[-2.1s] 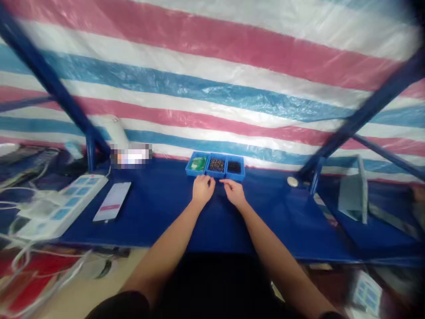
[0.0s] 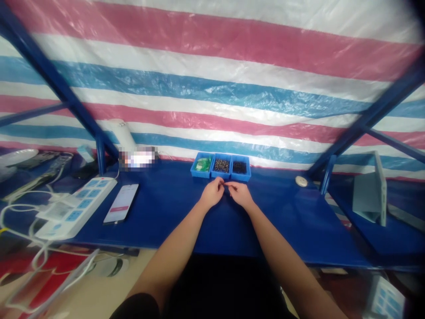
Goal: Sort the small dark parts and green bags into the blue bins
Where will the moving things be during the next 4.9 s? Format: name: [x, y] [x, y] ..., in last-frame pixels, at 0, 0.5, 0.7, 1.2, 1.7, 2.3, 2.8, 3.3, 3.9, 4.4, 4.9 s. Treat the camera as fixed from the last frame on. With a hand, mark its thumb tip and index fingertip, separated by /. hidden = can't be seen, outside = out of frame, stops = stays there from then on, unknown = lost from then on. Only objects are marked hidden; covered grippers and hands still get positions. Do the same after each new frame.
blue plastic bin: [203, 166] [203, 166] [203, 166] [202, 165] [202, 165] [198, 162] [234, 175] [227, 175] stops
bunch of small green bags: [203, 164] [203, 164] [203, 164] [203, 163] [204, 164] [198, 161] [232, 178] [227, 176] [228, 184] [225, 193] [222, 202]
left hand: [222, 187]/[224, 184] [221, 184]/[224, 180] [210, 178]/[208, 168] [210, 178]/[207, 171] [211, 178]/[208, 173] [203, 171]/[189, 168] [233, 191]/[216, 170] [223, 180]/[209, 165] [222, 183]/[220, 172] [221, 182]/[218, 172] [213, 180]/[221, 174]
right hand: [230, 187]/[224, 184] [228, 187]/[224, 185] [227, 187]/[223, 186] [229, 184]/[237, 192] [229, 183]/[230, 192] [230, 180]/[227, 183] [244, 173]/[245, 169] [237, 175]/[241, 173] [232, 181]/[240, 171] stops

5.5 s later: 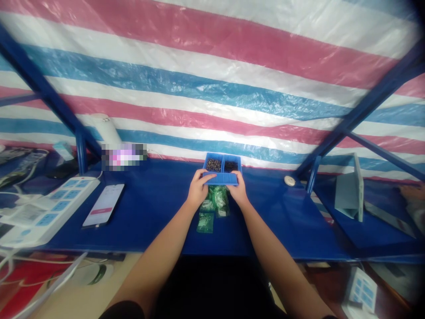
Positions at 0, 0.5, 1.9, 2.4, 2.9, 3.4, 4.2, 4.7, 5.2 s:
blue plastic bin: [220, 179] [221, 180] [184, 164] [191, 164] [191, 164] [193, 164] stops
blue plastic bin: [232, 166] [232, 166] [232, 166] [233, 168] [238, 170] [241, 170] [221, 179] [220, 182] [221, 183]
heap of small black parts: [230, 166] [230, 166] [230, 166] [231, 167] [237, 170] [238, 168] [216, 180] [215, 183] [216, 185]
left hand: [204, 182]/[216, 176] [203, 184]/[215, 173] [178, 170]/[173, 170] [187, 167]/[177, 164] [189, 170]/[182, 166] [191, 171]/[185, 166] [205, 176]/[203, 168] [202, 178]/[200, 173] [204, 180]/[202, 172]
right hand: [226, 183]/[230, 175] [229, 181]/[231, 175] [224, 182]/[221, 180] [240, 173]/[242, 174] [252, 174]/[250, 175] [259, 173]/[255, 173] [238, 173]/[234, 172] [235, 174]/[232, 174] [232, 174]/[232, 170]

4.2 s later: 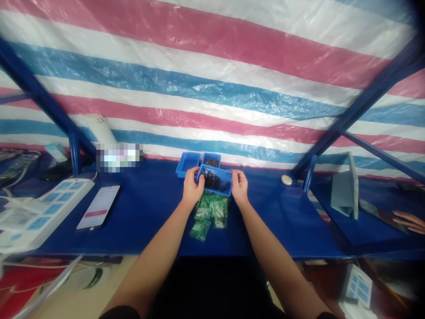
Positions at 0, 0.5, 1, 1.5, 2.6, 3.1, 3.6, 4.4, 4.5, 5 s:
blue plastic bin: [215, 180] [213, 182] [214, 183] [213, 184] [200, 173] [200, 174] [204, 177] [211, 181] stops
heap of small black parts: [212, 181] [212, 183] [212, 185] [213, 186] [200, 179] [200, 178] [203, 180] [209, 184] stops
left hand: [202, 177]/[200, 168] [199, 179]/[197, 174] [201, 180]/[199, 172] [200, 178]/[204, 172] [184, 174]/[186, 168] [185, 174]/[186, 169] [189, 174]/[192, 167] [197, 177]/[201, 172] stops
right hand: [235, 173]/[231, 172] [232, 174]/[229, 174] [230, 174]/[229, 170] [228, 174]/[226, 170] [200, 208]/[201, 201] [205, 228]/[206, 211] [219, 202]/[222, 190] [220, 183]/[222, 174] stops

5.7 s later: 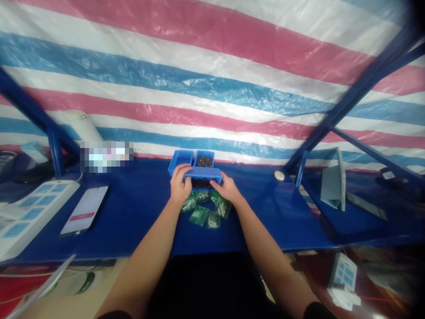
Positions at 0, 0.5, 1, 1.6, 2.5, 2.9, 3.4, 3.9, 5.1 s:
heap of small black parts: [201, 183] [201, 184] [203, 184] [204, 185] [205, 183] [205, 183] [205, 182] [207, 183] [205, 200]
left hand: [187, 176]/[193, 170] [189, 177]/[195, 169] [190, 177]/[195, 165] [197, 177]/[195, 161] [196, 176]/[196, 163] [195, 174]/[196, 163] [184, 172]/[182, 159] [198, 176]/[195, 163] [192, 179]/[191, 169]

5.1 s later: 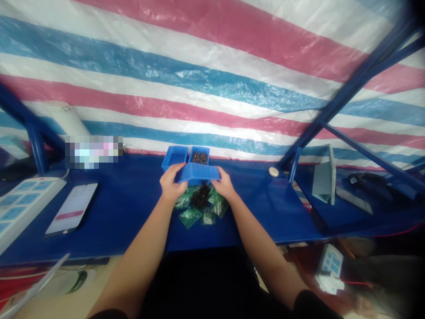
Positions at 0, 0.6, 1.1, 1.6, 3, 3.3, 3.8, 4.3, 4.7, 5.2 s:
blue plastic bin: [175, 159] [175, 159] [175, 159] [175, 159] [175, 159] [175, 159] [185, 160] [185, 160] [172, 160] [171, 160]
blue plastic bin: [200, 174] [219, 158] stops
blue plastic bin: [199, 158] [199, 158] [198, 161] [199, 156] [211, 161] [210, 164] [207, 169] [207, 169] [207, 163] [193, 153]
heap of small black and brass parts: [199, 159] [199, 159] [198, 161] [199, 155] [207, 167] [205, 169] [203, 175] [203, 188] stops
left hand: [187, 176]/[185, 165] [192, 171]/[189, 159] [196, 172]/[198, 169] [194, 171]/[197, 170] [191, 171]/[190, 161] [183, 171]/[183, 166] [187, 173]/[193, 168] [188, 172]/[192, 167] [177, 171]/[180, 167] [181, 171]/[181, 167]
right hand: [211, 179]/[210, 169] [222, 167]/[225, 166] [224, 164]/[223, 170] unknown

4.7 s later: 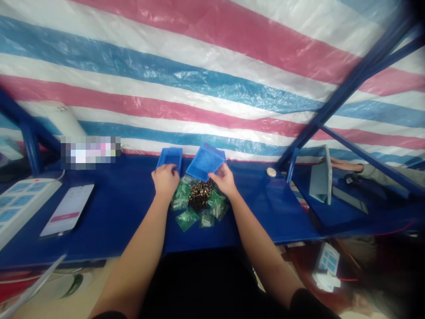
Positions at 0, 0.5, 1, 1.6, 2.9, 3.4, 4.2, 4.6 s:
blue plastic bin: [205, 163] [191, 154] [197, 159] stops
bunch of small green bags: [201, 208] [201, 208] [201, 208] [201, 208] [201, 208] [201, 208] [199, 191] [199, 188]
heap of small black parts: [198, 203] [198, 203] [198, 203] [198, 203] [198, 203] [198, 203] [191, 189] [189, 190]
heap of small black and brass parts: [201, 191] [201, 191] [201, 191] [201, 191] [201, 191] [201, 191] [196, 182] [190, 184]
left hand: [176, 171]/[178, 167] [179, 171]/[179, 167] [181, 171]/[180, 169] [180, 172]/[183, 169] [186, 168]/[186, 165] [187, 170]/[186, 165] [191, 196]/[189, 175] [184, 193]/[180, 176]
right hand: [210, 174]/[216, 160] [198, 157]/[204, 147] [199, 169]/[197, 167] [202, 171]/[200, 170] [209, 171]/[213, 165] [210, 173]/[214, 163] [204, 199]/[209, 177] [190, 197]/[193, 176]

